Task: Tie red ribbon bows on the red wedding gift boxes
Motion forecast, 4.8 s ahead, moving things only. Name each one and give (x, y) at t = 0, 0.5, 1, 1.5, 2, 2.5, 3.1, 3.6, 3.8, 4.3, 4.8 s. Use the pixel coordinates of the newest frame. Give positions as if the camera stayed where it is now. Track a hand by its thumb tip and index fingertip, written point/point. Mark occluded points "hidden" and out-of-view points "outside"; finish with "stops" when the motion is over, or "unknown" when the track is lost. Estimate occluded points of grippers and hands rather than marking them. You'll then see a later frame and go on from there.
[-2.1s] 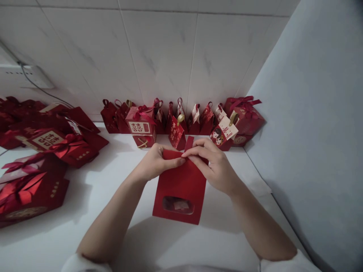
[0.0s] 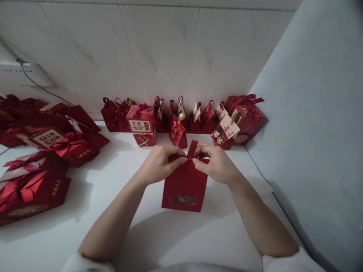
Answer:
red gift box with clear window and ribbon loop: (185, 184) (187, 175) (186, 181) (189, 176) (191, 185) (184, 178) (185, 172) (188, 175) stops
left hand: (185, 158)/(185, 161) (183, 155)/(185, 159) (184, 159)/(185, 163) (193, 165)/(189, 165) (196, 172)/(187, 175) (187, 158)/(183, 159) (186, 164)/(185, 161) (191, 167)/(184, 169) (191, 165)/(184, 169) (188, 165)/(185, 168) (187, 167)/(188, 164)
right hand: (195, 160)/(194, 160) (185, 158)/(186, 154) (189, 162)/(189, 160) (192, 154)/(190, 155) (190, 156)/(194, 159) (190, 157)/(192, 157) (194, 158)/(190, 158) (193, 155)/(187, 157) (193, 153)/(188, 155) (194, 163)/(191, 162) (195, 165)/(195, 167)

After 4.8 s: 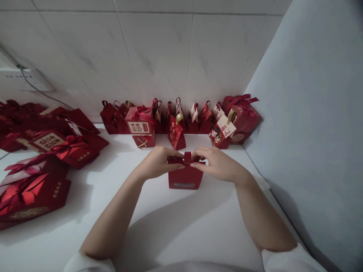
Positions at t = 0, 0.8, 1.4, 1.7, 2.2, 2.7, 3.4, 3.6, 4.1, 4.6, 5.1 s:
left hand: (185, 166)/(186, 163) (184, 164)/(185, 165) (183, 165)/(183, 166) (183, 167)/(183, 167) (182, 166)/(183, 166) (182, 167)/(183, 166) (186, 164)/(186, 150) (198, 181)/(205, 162) (206, 203)/(212, 197) (204, 203)/(207, 200) (204, 204)/(202, 207)
right hand: (192, 164)/(192, 166) (193, 163)/(194, 167) (193, 165)/(194, 166) (194, 167)/(193, 167) (191, 165)/(192, 166) (192, 166)/(192, 168) (197, 157)/(199, 165) (205, 171)/(204, 192) (207, 197)/(207, 226) (209, 198)/(207, 228) (209, 208)/(209, 224)

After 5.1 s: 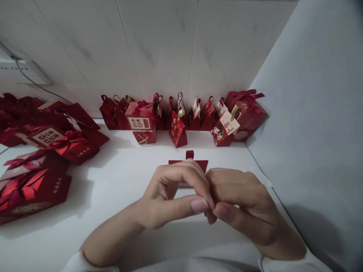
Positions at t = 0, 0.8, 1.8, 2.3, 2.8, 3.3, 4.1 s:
red gift box with clear window and ribbon loop: (191, 165) (191, 165) (191, 165) (191, 165) (191, 165) (191, 165) (188, 176)
left hand: (211, 207)/(208, 210) (216, 212)/(207, 214) (214, 206)/(205, 210) (218, 208)/(209, 213) (220, 214)/(211, 215) (216, 206)/(210, 209) (188, 166)/(186, 162)
right hand: (216, 211)/(215, 227) (211, 210)/(226, 238) (213, 201)/(216, 224) (211, 206)/(216, 228) (212, 210)/(223, 234) (212, 204)/(217, 226) (198, 165)/(194, 164)

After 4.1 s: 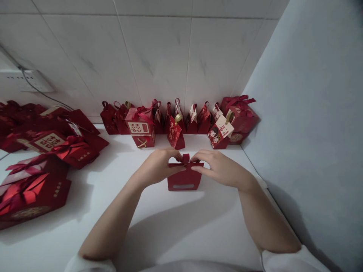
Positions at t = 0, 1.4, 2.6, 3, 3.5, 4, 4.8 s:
red gift box with clear window and ribbon loop: (185, 176) (197, 169) (186, 133) (185, 133) (189, 137) stops
left hand: (185, 168)/(184, 163) (189, 171)/(193, 156) (170, 142)/(173, 131) (169, 141)/(170, 129) (173, 141)/(169, 122) (177, 140)/(182, 140) (172, 135)/(183, 153)
right hand: (194, 166)/(190, 166) (206, 152)/(201, 127) (204, 139)/(196, 129) (203, 144)/(195, 133) (209, 135)/(196, 133) unknown

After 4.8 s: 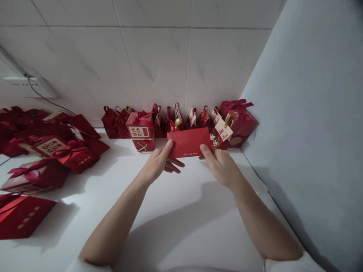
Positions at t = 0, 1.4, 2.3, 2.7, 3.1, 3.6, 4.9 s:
red gift box with clear window and ribbon loop: (189, 143) (183, 139) (191, 143) (193, 148) (191, 144) (204, 133) (203, 131)
left hand: (172, 139)/(183, 156) (184, 151)/(174, 135) (193, 159)/(184, 138) (195, 169)/(184, 140) (193, 165)/(179, 135) (189, 163)/(181, 133) (185, 159)/(181, 135)
right hand: (201, 146)/(198, 156) (196, 154)/(208, 164) (202, 149)/(208, 161) (204, 145)/(208, 156) (203, 146)/(205, 153) (211, 137)/(207, 133) (215, 139)/(214, 140)

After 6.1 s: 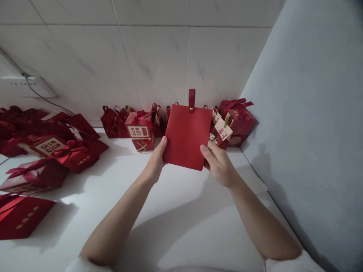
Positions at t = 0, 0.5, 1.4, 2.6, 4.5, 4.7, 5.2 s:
red gift box with clear window and ribbon loop: (187, 138) (181, 131) (183, 144) (189, 171) (195, 153) (194, 131) (169, 149)
left hand: (163, 138)/(173, 135) (164, 135)/(175, 137) (180, 153)/(179, 137) (184, 170)/(192, 159) (171, 152)/(178, 148) (163, 134)/(170, 132) (140, 138)/(148, 129)
right hand: (202, 147)/(200, 154) (194, 161)/(201, 145) (191, 157)/(201, 133) (203, 156)/(196, 150) unknown

